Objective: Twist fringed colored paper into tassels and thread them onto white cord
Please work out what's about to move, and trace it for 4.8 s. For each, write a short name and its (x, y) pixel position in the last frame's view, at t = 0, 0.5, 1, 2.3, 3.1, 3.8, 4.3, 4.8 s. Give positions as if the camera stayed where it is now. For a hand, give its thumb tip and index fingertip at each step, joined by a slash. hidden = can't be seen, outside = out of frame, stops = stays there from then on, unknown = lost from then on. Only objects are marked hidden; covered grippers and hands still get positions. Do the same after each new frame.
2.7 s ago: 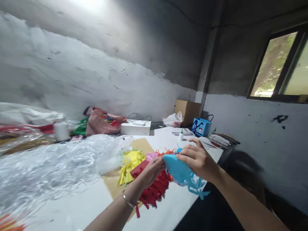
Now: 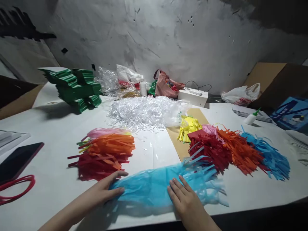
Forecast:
blue fringed paper sheet: (159, 186) (164, 186) (167, 186) (166, 179) (165, 178) (165, 185) (166, 183) (163, 182)
left hand: (124, 184)/(125, 173) (160, 209)/(166, 201) (155, 208)/(163, 202) (155, 173)/(154, 179) (158, 187)/(161, 189) (156, 189)/(160, 193) (154, 180)/(153, 188) (154, 178)/(152, 184)
right hand: (174, 196)/(167, 188) (175, 205)/(170, 195) (182, 199)/(175, 199) (178, 167)/(179, 173) (172, 185)/(170, 189) (177, 190)/(171, 190) (179, 175)/(179, 183) (174, 180)/(169, 180)

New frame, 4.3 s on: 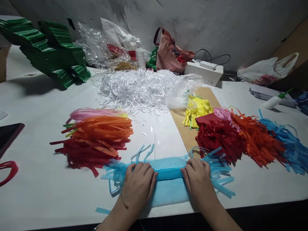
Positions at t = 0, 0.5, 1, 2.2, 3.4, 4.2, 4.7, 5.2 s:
blue fringed paper sheet: (169, 174) (166, 173) (167, 177) (167, 174) (175, 175) (175, 159) (304, 144) (303, 221)
blue fringed paper sheet: (169, 191) (169, 191) (169, 191) (169, 191) (169, 191) (169, 191) (169, 191) (178, 184)
left hand: (155, 171)/(154, 178) (156, 167)/(153, 173) (160, 177)/(164, 181) (159, 174)/(163, 177) (158, 172)/(162, 175) (168, 191)/(176, 183) (161, 184)/(161, 159) (162, 195)/(171, 187)
right hand: (184, 167)/(184, 174) (179, 174)/(173, 172) (174, 178)/(173, 183) (175, 176)/(171, 178) (190, 172)/(186, 176) (186, 156)/(184, 161) (302, 142)/(298, 143) outside/(283, 215)

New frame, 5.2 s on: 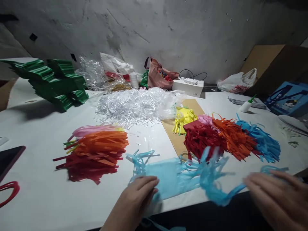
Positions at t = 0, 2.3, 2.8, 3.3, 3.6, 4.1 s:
blue fringed paper sheet: (245, 184) hidden hidden hidden (186, 184) (181, 190)
blue fringed paper sheet: (166, 178) hidden hidden (198, 169) stops
left hand: (154, 190)/(162, 183) (168, 113)/(167, 110) (171, 103)/(170, 102) (195, 165)/(194, 163) (194, 190)/(189, 184) (190, 198)/(184, 187)

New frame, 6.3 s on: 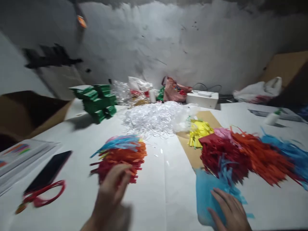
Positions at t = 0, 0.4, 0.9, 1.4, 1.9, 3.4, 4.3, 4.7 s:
blue fringed paper sheet: hidden (208, 193) (213, 191) (207, 206) (192, 189) (187, 195) (185, 191) (187, 192)
left hand: (127, 173)/(127, 167) (198, 211)/(212, 200) (206, 208)/(210, 188) (204, 195)/(201, 170) (158, 176)/(172, 166) (183, 202)/(183, 190) (171, 179)/(171, 186) (170, 177)/(170, 182)

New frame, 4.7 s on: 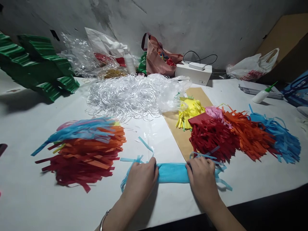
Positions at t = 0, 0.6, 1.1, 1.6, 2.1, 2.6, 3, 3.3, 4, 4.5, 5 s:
blue fringed paper sheet: (172, 173) (169, 171) (169, 172) (173, 180) (171, 177) (169, 178) (169, 180) (169, 184) (173, 181) (167, 183) (166, 180)
left hand: (154, 165)/(154, 170) (152, 166)/(153, 171) (156, 177)/(164, 170) (158, 189)/(166, 189) (154, 175)/(155, 182) (154, 173)/(155, 180) (158, 184)/(167, 184) (160, 187)/(165, 190) (156, 178)/(158, 183) (157, 183)/(165, 186) (159, 181)/(165, 184)
right hand: (189, 162)/(187, 167) (186, 177)/(176, 173) (178, 178)/(174, 179) (187, 184)/(181, 185) (187, 168)/(188, 174) (184, 173)/(179, 173) (175, 180)/(175, 187) (182, 182)/(180, 190) (191, 170)/(190, 175) (172, 181)/(171, 189) (169, 179)/(168, 185)

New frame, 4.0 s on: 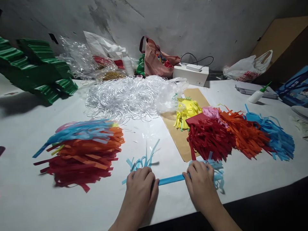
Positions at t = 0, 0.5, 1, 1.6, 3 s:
blue fringed paper sheet: (171, 180) (165, 182) (163, 180) (169, 180) (170, 215)
left hand: (154, 177)/(156, 182) (155, 183)/(163, 185) (157, 180)/(163, 183) (154, 178)/(156, 182) (172, 215)/(176, 210)
right hand: (188, 169)/(187, 174) (170, 180)/(169, 188) (167, 178)/(165, 184) (183, 173)/(182, 178) outside/(168, 218)

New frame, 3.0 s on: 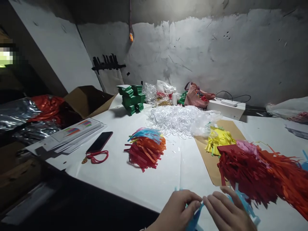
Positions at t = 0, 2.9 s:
blue fringed paper sheet: (202, 203) (215, 154)
left hand: (203, 205)/(205, 208) (204, 131)/(202, 134)
right hand: (212, 212)/(201, 203) (217, 156)/(210, 156)

